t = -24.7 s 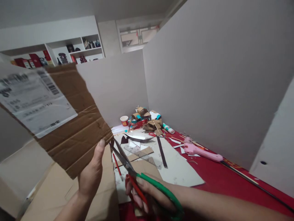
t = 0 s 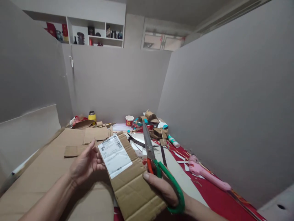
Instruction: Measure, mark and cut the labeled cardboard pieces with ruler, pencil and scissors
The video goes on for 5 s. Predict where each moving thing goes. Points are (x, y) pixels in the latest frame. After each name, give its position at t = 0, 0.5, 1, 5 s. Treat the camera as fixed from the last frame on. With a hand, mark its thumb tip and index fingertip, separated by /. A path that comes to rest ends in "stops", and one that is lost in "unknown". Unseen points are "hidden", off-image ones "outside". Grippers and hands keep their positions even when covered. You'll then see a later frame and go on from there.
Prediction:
cardboard piece with white shipping label: (129, 181) (121, 180) (116, 189) (81, 149)
scissors with red and green handles: (155, 166) (152, 175) (164, 167) (144, 178)
left hand: (100, 141)/(106, 149) (116, 161)/(121, 159) (119, 169)/(120, 167) (125, 148)/(124, 152)
right hand: (143, 173)/(138, 172) (141, 184)/(145, 190) (149, 168)/(148, 178) (146, 188)/(132, 191)

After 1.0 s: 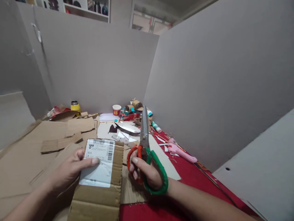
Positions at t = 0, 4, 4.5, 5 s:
cardboard piece with white shipping label: (98, 181) (53, 146) (52, 148) (52, 149)
scissors with red and green handles: (146, 152) (127, 165) stops
left hand: (100, 161)/(102, 158) (108, 138)/(108, 142) (108, 137)/(107, 138) (108, 139)/(109, 142)
right hand: (132, 155)/(131, 164) (128, 175)/(116, 178) (124, 175)/(118, 181) (126, 175)/(118, 182)

